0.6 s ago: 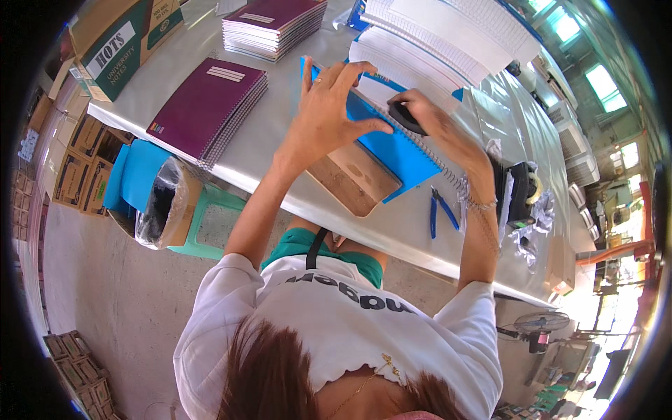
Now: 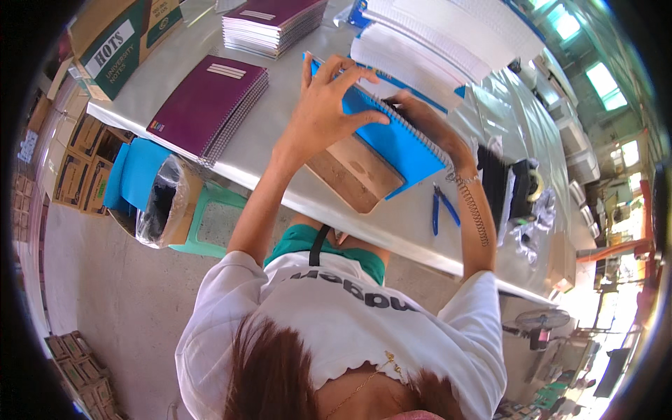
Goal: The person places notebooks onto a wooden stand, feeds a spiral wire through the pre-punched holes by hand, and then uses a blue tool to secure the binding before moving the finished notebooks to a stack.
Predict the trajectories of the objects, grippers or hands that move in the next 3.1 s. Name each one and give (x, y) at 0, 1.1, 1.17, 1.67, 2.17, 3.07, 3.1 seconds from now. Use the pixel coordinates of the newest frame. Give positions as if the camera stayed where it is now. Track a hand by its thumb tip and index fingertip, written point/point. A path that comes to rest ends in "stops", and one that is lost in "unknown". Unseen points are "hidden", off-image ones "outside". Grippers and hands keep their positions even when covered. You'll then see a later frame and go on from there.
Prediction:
blue notebook: (391, 134) (379, 131) (381, 127) (369, 129) (375, 125) stops
spiral binding wire: (433, 147) (416, 126) (416, 121) (399, 114) (406, 115) (401, 106) (401, 107)
black rubber pad: (396, 108) (394, 93) (394, 92) (388, 79) (382, 65) (371, 42) (362, 50)
left hand: (377, 121)/(369, 82) (357, 99)/(348, 66) (353, 93)/(344, 58) (336, 83)/(314, 37) (334, 77)/(328, 47) (330, 78)/(321, 47) (330, 78)/(322, 46)
right hand: (401, 103)/(387, 103) (385, 90)/(380, 98) (404, 66)/(379, 81) (368, 79)/(377, 95) (390, 30)/(359, 52) (384, 16)/(344, 36) (384, 16)/(344, 36)

